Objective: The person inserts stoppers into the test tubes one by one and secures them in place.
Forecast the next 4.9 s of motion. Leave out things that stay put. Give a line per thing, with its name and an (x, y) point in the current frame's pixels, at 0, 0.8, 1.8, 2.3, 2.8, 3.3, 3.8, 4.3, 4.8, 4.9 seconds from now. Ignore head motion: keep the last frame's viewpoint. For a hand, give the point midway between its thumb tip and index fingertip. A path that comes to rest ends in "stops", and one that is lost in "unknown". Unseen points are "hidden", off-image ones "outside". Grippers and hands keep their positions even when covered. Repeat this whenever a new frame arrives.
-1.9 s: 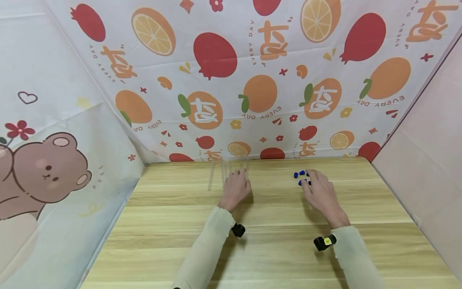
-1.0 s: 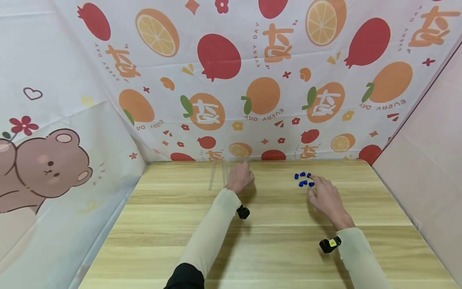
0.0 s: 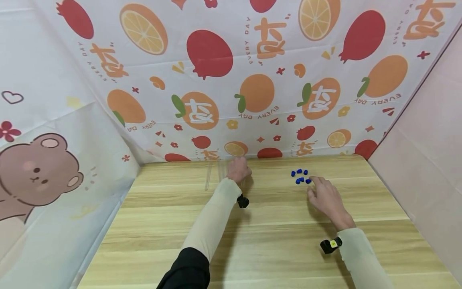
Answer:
left hand: (233, 172) (238, 172) (239, 169) (238, 170) (239, 169) (239, 161) (239, 162) (240, 166) stops

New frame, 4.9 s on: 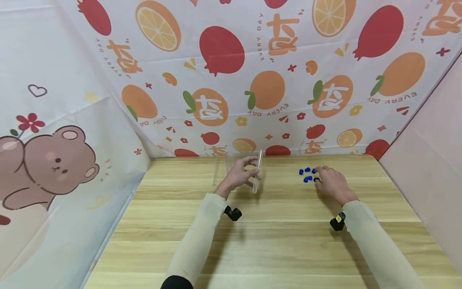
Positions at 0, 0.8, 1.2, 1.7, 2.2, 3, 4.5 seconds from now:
clear test tube: (258, 172) (257, 177) (257, 177) (257, 177) (258, 178) (260, 181) (269, 186)
blue stopper: (316, 179) (316, 179) (317, 180) (318, 181) (319, 175) (320, 156) (297, 147)
left hand: (247, 163) (247, 168) (247, 169) (247, 169) (248, 170) (251, 172) (258, 176)
right hand: (305, 175) (304, 180) (303, 181) (304, 183) (305, 177) (305, 158) (284, 144)

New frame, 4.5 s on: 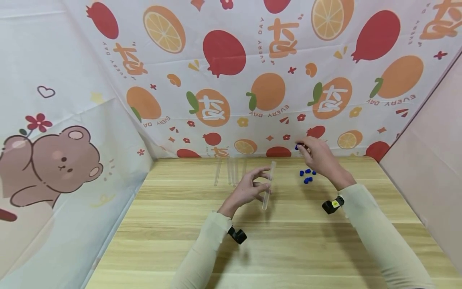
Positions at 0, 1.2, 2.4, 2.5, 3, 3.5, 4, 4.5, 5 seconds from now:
blue stopper: (297, 147) (286, 149) (281, 157) (280, 157) (279, 154) (279, 154) (278, 154) (280, 156) (281, 158)
right hand: (284, 145) (273, 147) (268, 154) (268, 155) (265, 156) (264, 157) (264, 157) (265, 160) (267, 160)

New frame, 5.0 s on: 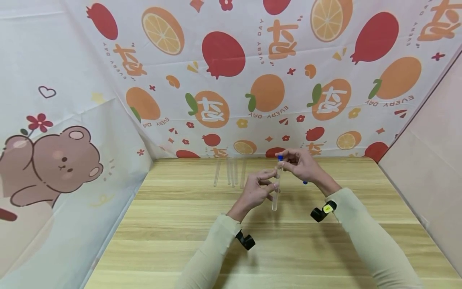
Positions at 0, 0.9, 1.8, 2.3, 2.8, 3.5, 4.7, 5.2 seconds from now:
clear test tube: (277, 185) (275, 186) (272, 199) (273, 204) (272, 206) stops
blue stopper: (280, 158) (278, 159) (283, 177) (285, 184) (285, 189) stops
left hand: (268, 177) (265, 177) (264, 194) (266, 199) (265, 203) (265, 203) (262, 200) (254, 185)
right hand: (266, 161) (263, 161) (268, 180) (272, 186) (272, 191) (272, 192) (274, 188) (280, 180)

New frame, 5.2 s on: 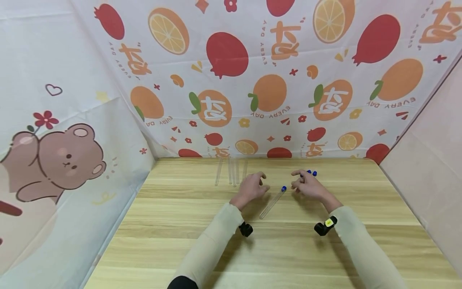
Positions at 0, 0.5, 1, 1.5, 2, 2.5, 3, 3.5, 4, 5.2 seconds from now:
clear test tube: (245, 169) hidden hidden hidden hidden hidden (251, 170) (254, 172) (254, 170) (257, 174)
left hand: (256, 183) (242, 167) (236, 167) (238, 168) (236, 171) (238, 175) (241, 166) (243, 166) (243, 167) (247, 168)
right hand: (281, 178) (293, 172) (303, 178) (306, 179) (308, 181) (308, 182) (307, 182) (307, 182) (305, 181) (301, 182)

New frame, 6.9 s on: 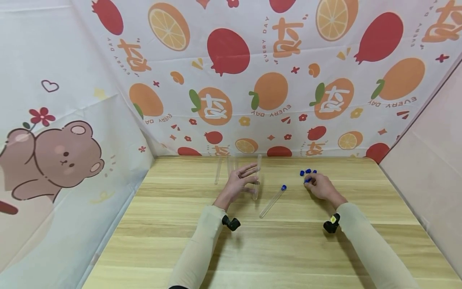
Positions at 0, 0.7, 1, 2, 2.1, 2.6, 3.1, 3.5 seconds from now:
blue stopper: (307, 181) (307, 179) (309, 179) (310, 174) (311, 172) (315, 163) (311, 154) (308, 148)
right hand: (294, 183) (294, 181) (296, 181) (295, 176) (295, 173) (299, 163) (299, 156) (295, 148)

